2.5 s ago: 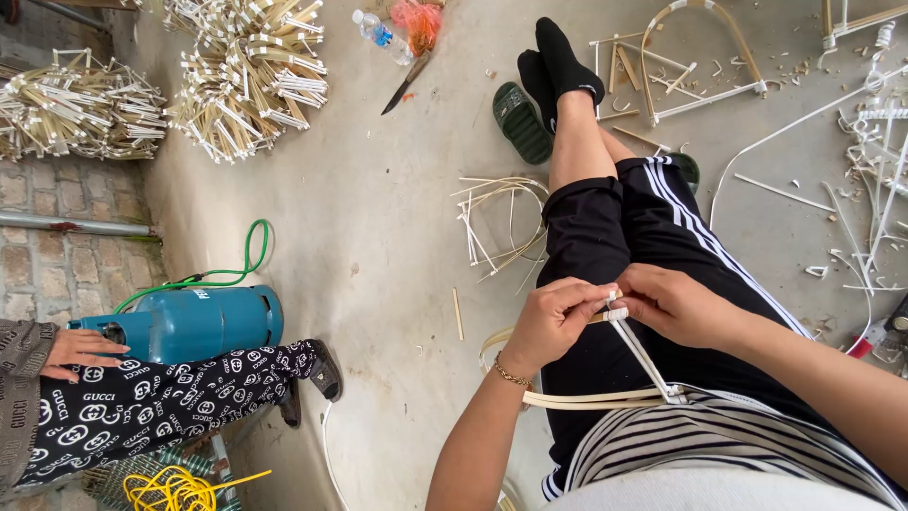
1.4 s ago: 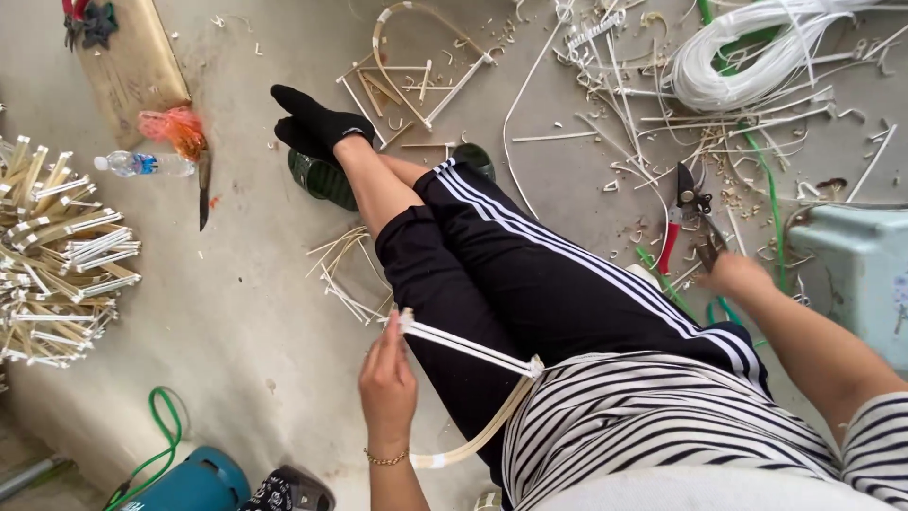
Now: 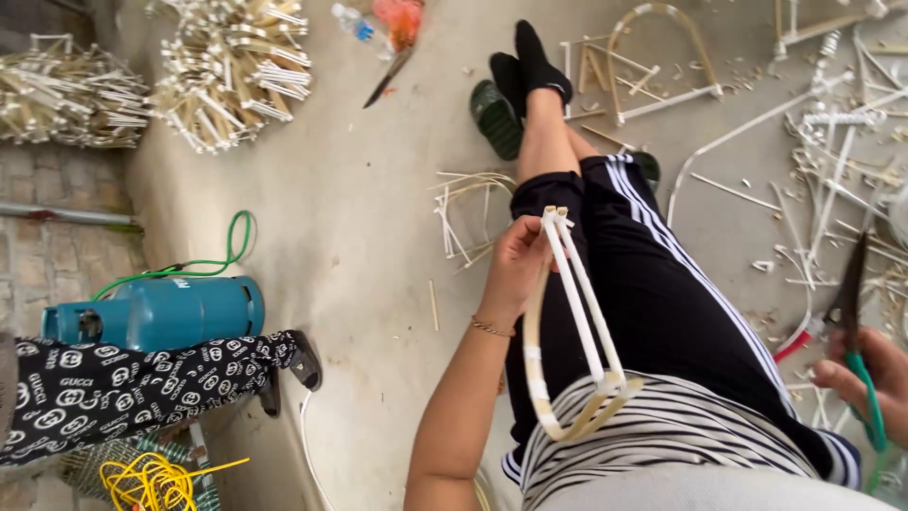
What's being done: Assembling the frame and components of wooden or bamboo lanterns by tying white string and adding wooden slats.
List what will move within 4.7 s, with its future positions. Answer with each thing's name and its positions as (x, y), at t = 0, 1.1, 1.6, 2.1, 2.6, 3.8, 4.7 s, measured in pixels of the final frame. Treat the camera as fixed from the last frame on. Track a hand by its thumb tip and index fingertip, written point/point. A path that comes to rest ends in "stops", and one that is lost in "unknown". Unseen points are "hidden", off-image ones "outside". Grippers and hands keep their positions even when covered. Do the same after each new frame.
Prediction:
arched bamboo frame with two white crossbars: (575, 334) (546, 342) (525, 316) (602, 271) (633, 269) hidden hidden
green-handled scissors: (856, 341) (626, 314) (785, 251) (838, 404) stops
left hand: (552, 233)/(559, 235) (549, 238)/(553, 243) (493, 219)/(509, 201) (482, 224)/(472, 195) (508, 245)/(500, 212) (485, 309)/(491, 310) (530, 265)/(525, 251)
right hand: (818, 370)/(842, 366) (602, 328)/(625, 305) (762, 267)/(812, 250) (688, 360)/(674, 288) (695, 311)/(683, 286) (631, 253)/(634, 235) (628, 290)/(629, 259)

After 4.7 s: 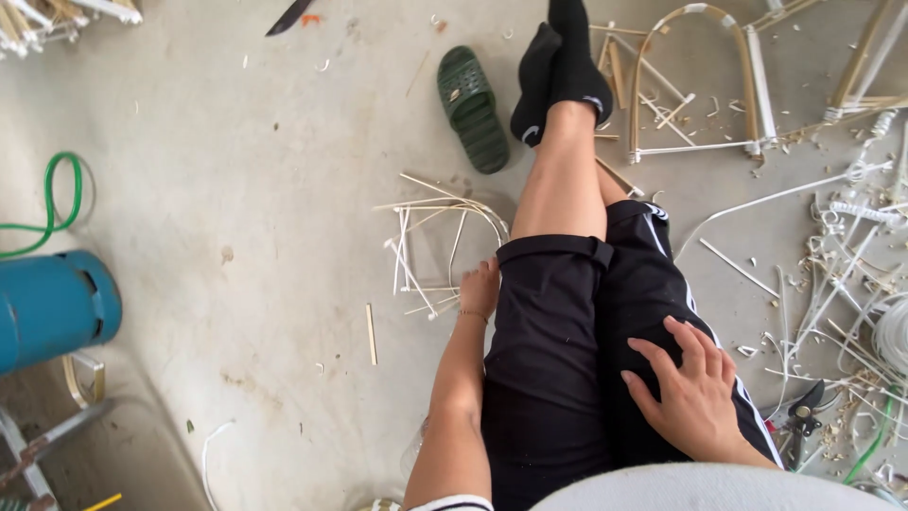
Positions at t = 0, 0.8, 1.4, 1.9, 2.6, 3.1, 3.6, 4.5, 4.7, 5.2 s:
arched bamboo frame with one white crossbar: (447, 248) (428, 272) (597, 399) (580, 452) (502, 446) (527, 345) (511, 302) outside stops
white string-wrapped crossbar: (580, 76) (580, 76) (580, 76) (580, 76) (580, 76) (580, 76) (609, 42) (593, 339) (637, 413) (660, 428)
short bamboo stick: hidden hidden hidden hidden hidden (597, 130) (593, 94) (579, 439) (538, 422) (456, 388)
short bamboo stick: hidden hidden hidden hidden hidden (631, 28) (669, 4) (557, 350) (583, 418) (595, 376)
left hand: (494, 277)/(492, 259) (430, 316)/(425, 301) (438, 382)/(405, 335) (485, 362)/(457, 324) (468, 328)/(456, 293) (539, 322)/(494, 269) (531, 312)/(486, 267) (576, 433)/(580, 433) outside outside
right hand: (629, 379)/(638, 344) (631, 380)/(630, 351) (731, 347)/(678, 351) (730, 447)/(662, 405) (711, 365)/(705, 336) (634, 200)/(641, 179) (605, 123)/(602, 116) (646, 464)/(621, 424) outside outside

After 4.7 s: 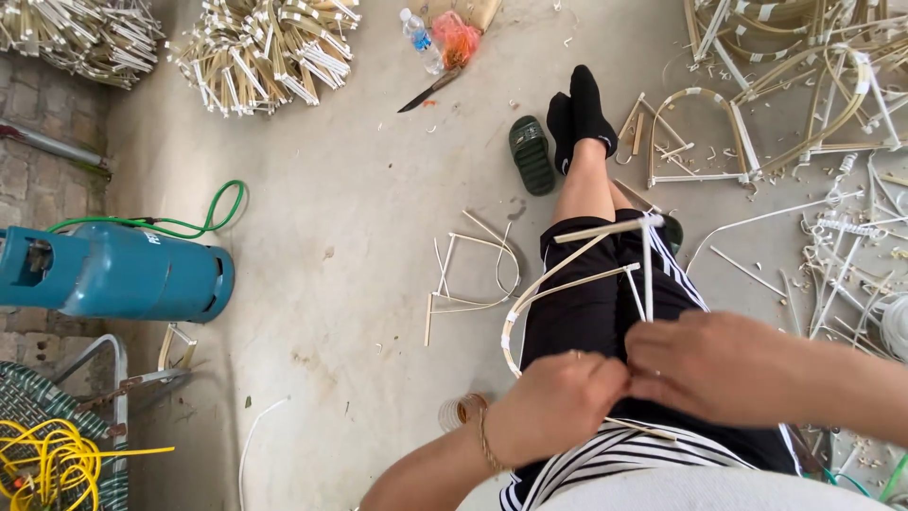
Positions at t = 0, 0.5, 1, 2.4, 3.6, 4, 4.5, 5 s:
arched bamboo frame with one white crossbar: (567, 319) (567, 319) (567, 319) (567, 319) (570, 345) (555, 324) (512, 309) (505, 331)
white string-wrapped crossbar: (647, 277) (679, 343) (707, 317) hidden (734, 374) (766, 364) (722, 337) (709, 364)
short bamboo stick: (573, 295) (508, 293) (457, 291) hidden hidden hidden hidden hidden
short bamboo stick: (603, 230) (616, 275) (625, 268) (466, 364) hidden hidden hidden hidden
left hand: (620, 393)/(609, 388) (609, 481)/(621, 460) (468, 305)/(466, 298) (456, 383)/(459, 383) (599, 269)/(586, 216) (540, 283)/(520, 263) (483, 260)/(479, 255) (483, 268)/(480, 266)
right hand: (634, 393)/(638, 366) (704, 484)/(680, 453) (748, 451)/(743, 428) (837, 468)/(849, 463) (721, 384)/(717, 359) (741, 377)/(747, 362) (700, 344)/(694, 333) (699, 321)/(678, 330)

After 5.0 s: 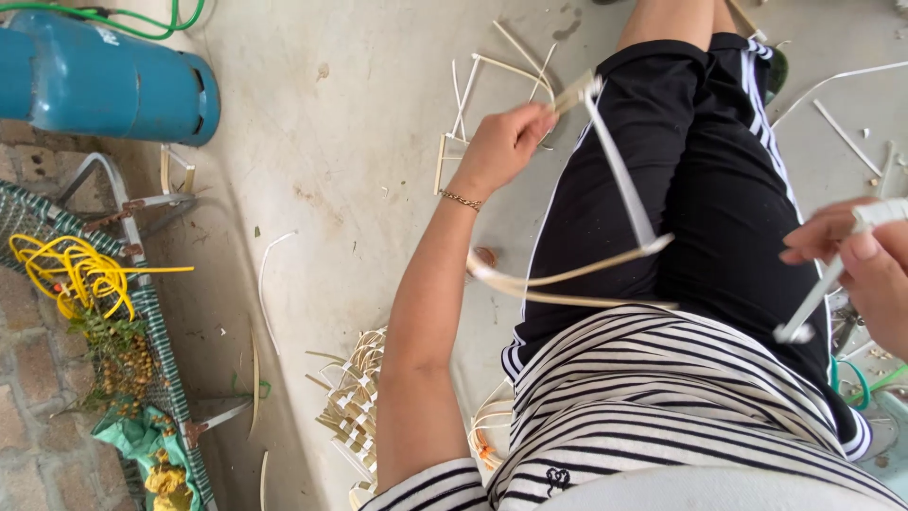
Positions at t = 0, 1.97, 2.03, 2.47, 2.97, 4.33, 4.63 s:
arched bamboo frame with one white crossbar: (570, 213) (618, 270) (591, 246) (550, 222) (556, 228) hidden hidden
white string-wrapped crossbar: (826, 277) hidden hidden (679, 207) (647, 246) hidden hidden
left hand: (547, 120)/(543, 116) (630, 141)/(642, 127) (608, 144)/(619, 127) (560, 148)/(568, 130) (639, 157)/(643, 145) unknown

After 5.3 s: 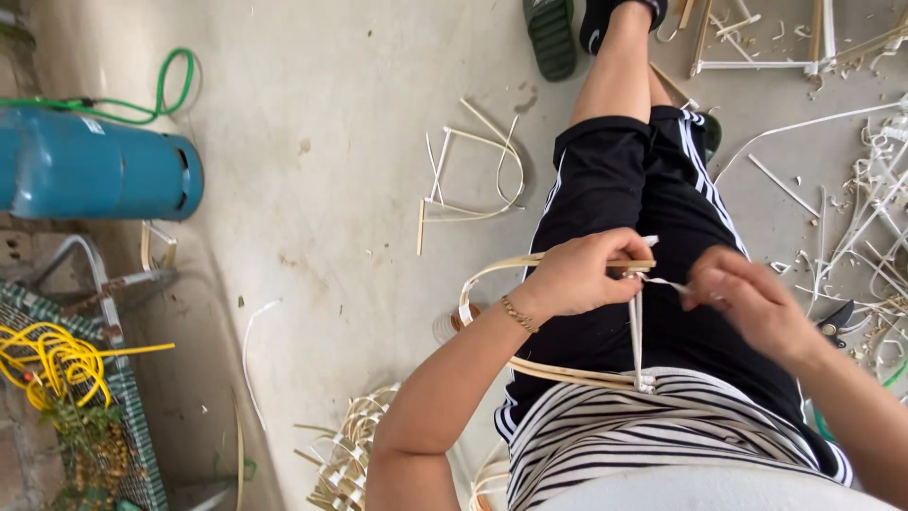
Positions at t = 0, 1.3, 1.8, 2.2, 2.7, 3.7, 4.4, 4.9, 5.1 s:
arched bamboo frame with one white crossbar: (556, 324) (559, 315) (561, 320) (560, 318) (562, 316) (558, 315) (572, 314) (559, 318) (559, 322)
white string-wrapped crossbar: (636, 326) (639, 326) (642, 328) (644, 325) (643, 327) (647, 331) (662, 334) (647, 333) (646, 335)
left hand: (640, 289)/(641, 266) (655, 300)/(640, 254) (645, 289)/(644, 255) (641, 260)/(646, 252) (645, 270)/(644, 266) (654, 274)/(659, 266) (648, 293)/(666, 281) (634, 283)/(642, 273) (630, 282)/(640, 271)
right hand: (716, 272)/(708, 290) (670, 279)/(674, 268) (676, 297)/(655, 261) (679, 303)/(664, 261) (679, 301)/(669, 263) (670, 281)/(666, 296) (634, 230)/(648, 265) (683, 308)/(680, 258) (661, 333)/(656, 280)

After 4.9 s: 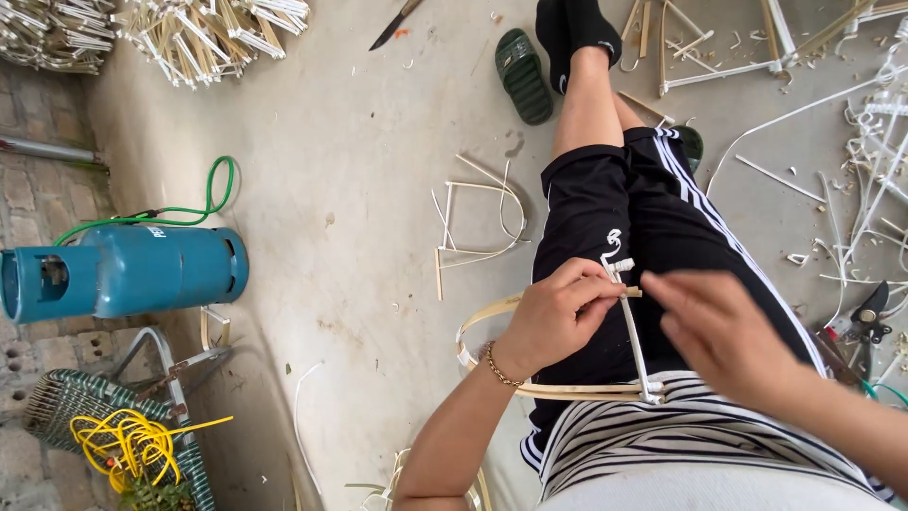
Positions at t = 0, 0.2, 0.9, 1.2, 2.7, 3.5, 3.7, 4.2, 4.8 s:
white string-wrapped crossbar: (636, 346) (637, 348) (649, 364) (649, 365) (642, 345) (633, 341) (632, 346) (633, 341) (645, 353)
left hand: (616, 300)/(620, 290) (611, 299)/(618, 288) (630, 341)/(643, 334) (626, 339)/(632, 333) (625, 292)/(634, 277) (609, 285)/(616, 270) (619, 287)/(607, 278) (617, 285)/(608, 281) (632, 297)/(623, 293)
right hand: (666, 317)/(651, 272) (653, 344)/(637, 294) (627, 256)/(611, 255) (618, 247)/(603, 248) (671, 270)/(640, 260) (659, 337)/(639, 316) (651, 342)/(635, 317) (654, 321)/(626, 284) (623, 281)/(623, 292)

